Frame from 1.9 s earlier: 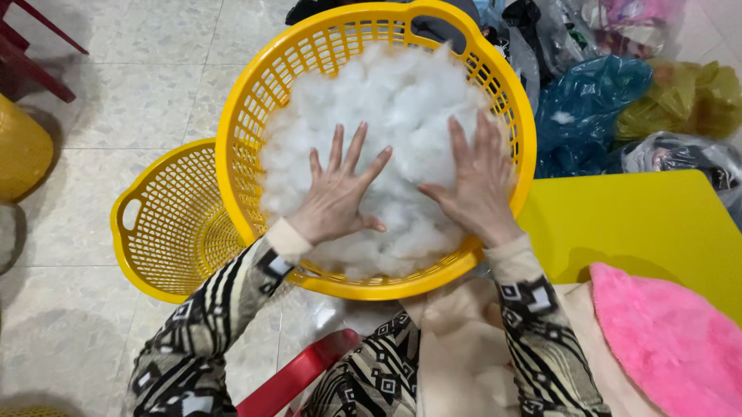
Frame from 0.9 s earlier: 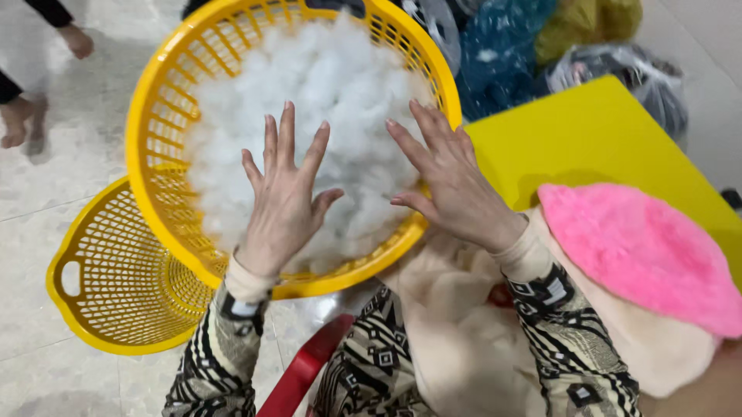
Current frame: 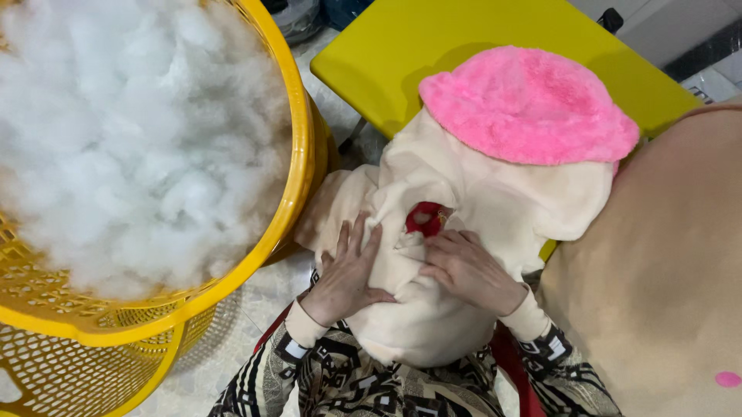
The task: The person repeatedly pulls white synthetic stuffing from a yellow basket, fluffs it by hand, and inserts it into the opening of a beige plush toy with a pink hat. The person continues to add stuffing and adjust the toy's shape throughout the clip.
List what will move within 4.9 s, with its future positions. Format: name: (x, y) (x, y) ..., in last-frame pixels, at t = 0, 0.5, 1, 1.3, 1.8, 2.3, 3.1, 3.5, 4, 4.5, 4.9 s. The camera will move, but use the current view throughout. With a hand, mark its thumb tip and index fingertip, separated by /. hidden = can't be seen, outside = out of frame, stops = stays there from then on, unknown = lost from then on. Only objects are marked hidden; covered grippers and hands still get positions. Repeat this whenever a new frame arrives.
beige plush toy with pink hat: (475, 203) (473, 207) (480, 207) (474, 195) (491, 196) (502, 196) (490, 202) (413, 203) stops
wad of white stuffing: hidden hidden hidden hidden hidden hidden (431, 182) (255, 152) (174, 174) (234, 138) (242, 118)
small white scrap: (410, 243) (430, 226) (160, 210) (168, 204) stops
left hand: (395, 307)/(377, 223) (398, 289)/(369, 215) (181, 206)/(164, 191) (303, 206)/(287, 187) (437, 188)/(450, 172) (471, 197)/(483, 178) (383, 203)/(398, 173) (255, 202)/(228, 168) (177, 211)/(173, 203) outside (220, 173)/(185, 128)
right hand: (425, 270)/(424, 257) (434, 230)/(427, 223) (403, 235)/(419, 188) (521, 201)/(526, 195) (551, 196)/(555, 179) (518, 229)/(528, 220) (516, 220)/(531, 181) (294, 202)/(314, 94) (190, 220)/(170, 140) (232, 166)/(218, 129) (243, 151)/(232, 112)

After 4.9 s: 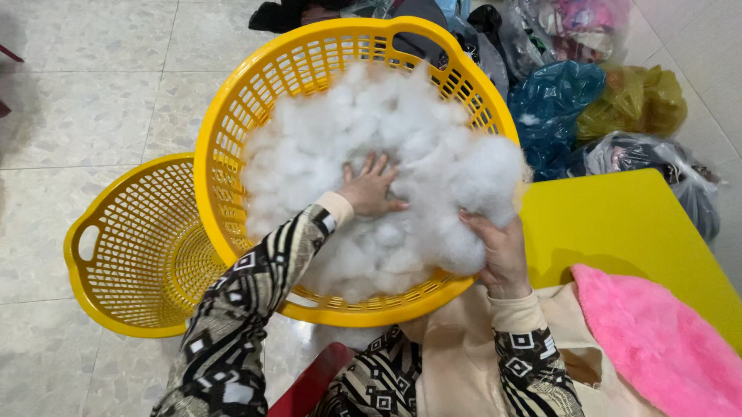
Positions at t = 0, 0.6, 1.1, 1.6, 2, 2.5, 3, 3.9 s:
wad of white stuffing: (481, 197) (392, 213) (376, 237) (368, 216) (393, 207) (446, 228) (451, 221) (440, 213)
left hand: (407, 209)/(405, 164) (392, 205)/(397, 184) (372, 223)/(381, 203) (332, 184)/(338, 167) (366, 198)/(361, 160) (318, 95)/(303, 67) (324, 132)/(322, 89) (350, 187)/(349, 141)
right hand: (465, 217)/(473, 187) (429, 215)/(434, 188) (526, 139)/(519, 137) (418, 185)/(426, 144) (383, 222)/(389, 192) (442, 221)/(446, 200) (431, 224)/(441, 201) (437, 218)/(444, 198)

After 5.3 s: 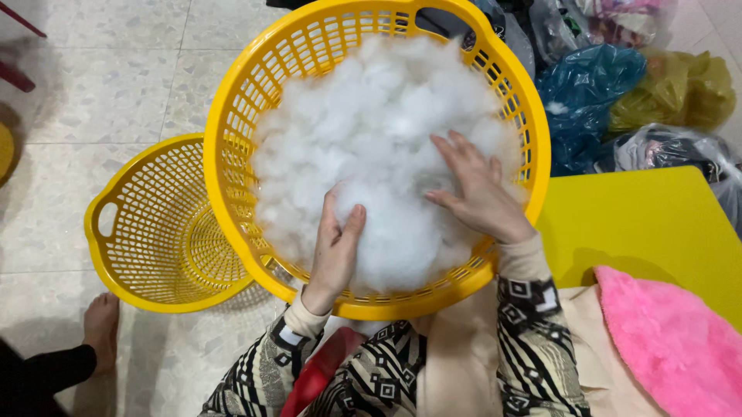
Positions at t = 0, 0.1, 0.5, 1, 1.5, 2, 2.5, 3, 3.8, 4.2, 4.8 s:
wad of white stuffing: (392, 234) (394, 233) (405, 214) (414, 237) (407, 218) (402, 254) (432, 228) (428, 263) (394, 221) (397, 222) (481, 169)
left hand: (362, 208)/(356, 178) (367, 209)/(354, 178) (344, 215)/(363, 175) (272, 121)/(266, 121) (399, 230)/(395, 167) (356, 104)/(340, 59) (344, 106)/(335, 71) (428, 251)/(434, 241) (369, 206)/(345, 168) (388, 216)/(376, 212) (410, 123)/(384, 70)
right hand: (431, 198)/(440, 141) (451, 195)/(460, 138) (412, 232)/(413, 191) (422, 234)/(416, 210) (410, 236)/(412, 201) (417, 239)/(416, 215) (451, 217)/(458, 197) (461, 213)/(468, 211) (442, 190)/(448, 133) (386, 234)/(385, 200) (471, 190)/(503, 140)

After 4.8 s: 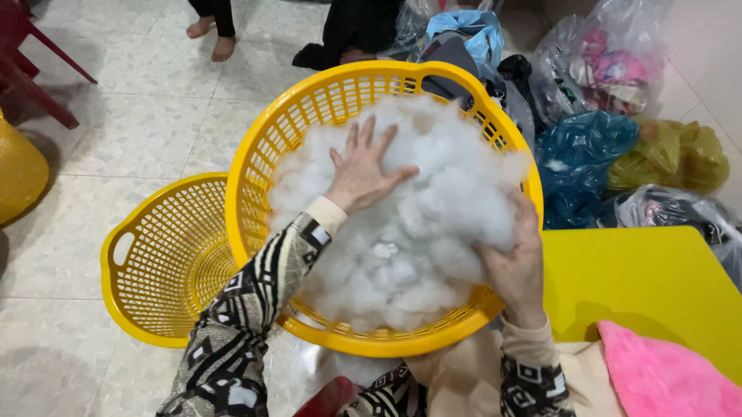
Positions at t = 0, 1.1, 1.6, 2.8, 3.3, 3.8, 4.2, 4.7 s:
wad of white stuffing: (478, 220) (407, 246) (417, 267) (424, 253) (401, 282) (426, 267) (406, 257) (349, 295)
left hand: (414, 174)/(392, 126) (395, 241)/(403, 195) (316, 127)/(322, 100) (418, 266)/(415, 206) (314, 140)/(312, 136) (374, 206)/(373, 164) (413, 276)/(407, 215) (338, 279)/(339, 269)
right hand: (468, 239)/(497, 194) (416, 264)/(410, 231) (419, 269)/(414, 256) (429, 259)/(428, 232) (409, 277)/(405, 255) (429, 256)/(433, 235) (449, 247)/(422, 221) (484, 165)/(485, 170)

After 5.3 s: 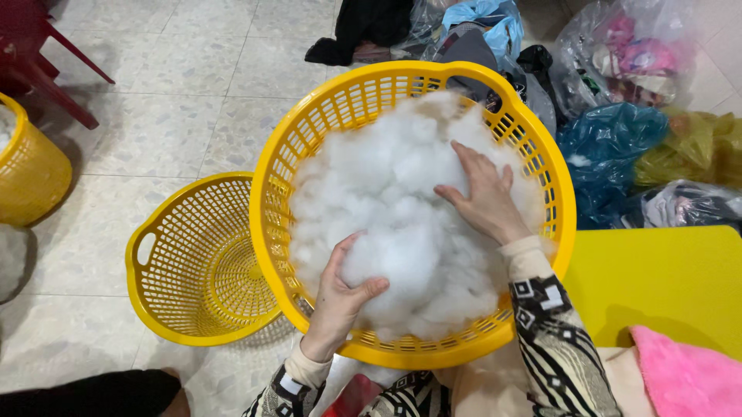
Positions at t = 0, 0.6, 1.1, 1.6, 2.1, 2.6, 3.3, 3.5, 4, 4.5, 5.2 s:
wad of white stuffing: (392, 264) (395, 292) (400, 309) (402, 267) (439, 282) (477, 258) (445, 264) (444, 265) (443, 264) (425, 296) (416, 258)
left hand: (388, 281)/(364, 232) (403, 311)/(398, 242) (404, 290)/(407, 280) (383, 250)/(386, 241) (320, 138)/(322, 131) (431, 206)/(421, 178) (407, 231)/(404, 230) (345, 175)/(337, 174) (364, 209)/(364, 183) (427, 297)/(437, 282) (416, 279)/(394, 233)
right hand: (441, 194)/(457, 153) (414, 281)/(405, 275) (494, 164)/(502, 166) (461, 217)/(472, 180) (437, 279)/(438, 272) (467, 260)/(470, 235) (412, 281)/(419, 257) (421, 282)/(425, 256) (447, 259)/(469, 230) (486, 240)/(483, 241) (493, 217)/(509, 189)

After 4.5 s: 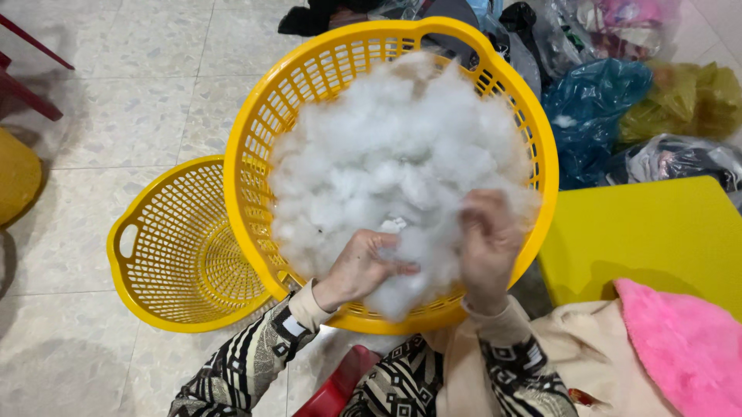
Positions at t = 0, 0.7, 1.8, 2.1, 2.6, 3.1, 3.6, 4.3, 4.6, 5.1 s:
wad of white stuffing: (408, 266) (397, 228) (471, 217) (479, 210) (400, 228) (386, 259) (358, 245) (377, 254) (404, 252) (416, 225)
left hand: (411, 267)/(420, 251) (398, 250)/(374, 205) (413, 207)/(411, 175) (406, 198)/(407, 162) (412, 247)/(415, 209) (378, 258)/(385, 246) (345, 233)/(349, 212) (353, 216)/(370, 208) (324, 135)/(314, 102) (365, 160)/(350, 99)
right hand: (466, 205)/(463, 207) (474, 183)/(489, 153) (456, 243)/(457, 221) (460, 237)/(465, 212) (386, 262)/(415, 206) (484, 178)/(484, 181) (413, 211)/(432, 180) (376, 258)/(367, 239) (408, 249)/(404, 234) (423, 233)/(424, 209)

